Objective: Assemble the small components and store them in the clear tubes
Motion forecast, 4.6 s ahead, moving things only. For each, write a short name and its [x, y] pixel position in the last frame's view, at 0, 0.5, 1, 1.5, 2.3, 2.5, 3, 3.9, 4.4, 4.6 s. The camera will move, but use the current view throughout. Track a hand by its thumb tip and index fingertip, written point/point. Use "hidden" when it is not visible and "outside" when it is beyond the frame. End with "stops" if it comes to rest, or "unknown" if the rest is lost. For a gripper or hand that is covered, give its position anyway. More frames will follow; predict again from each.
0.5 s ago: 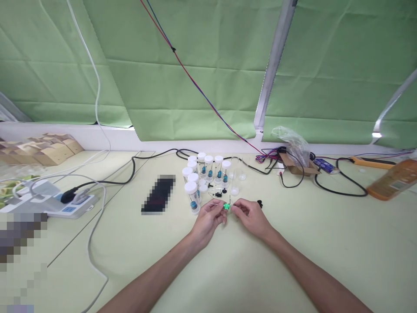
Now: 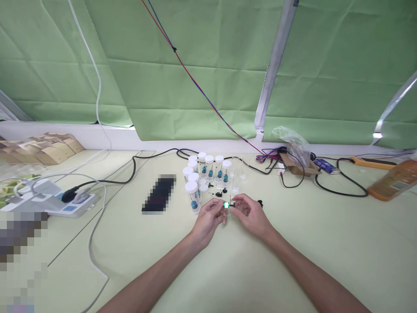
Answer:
right hand: [232, 208]/[233, 204] [234, 205]/[237, 217] [231, 208]/[231, 203] [235, 203]/[238, 220] [232, 207]/[233, 211] [235, 203]/[237, 219] [232, 208]/[231, 204] stops

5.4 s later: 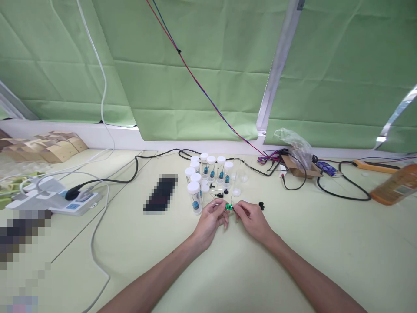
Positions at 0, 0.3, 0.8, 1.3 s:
right hand: [235, 205]/[235, 216] [233, 208]/[232, 204] [235, 206]/[236, 218] [232, 210]/[231, 204]

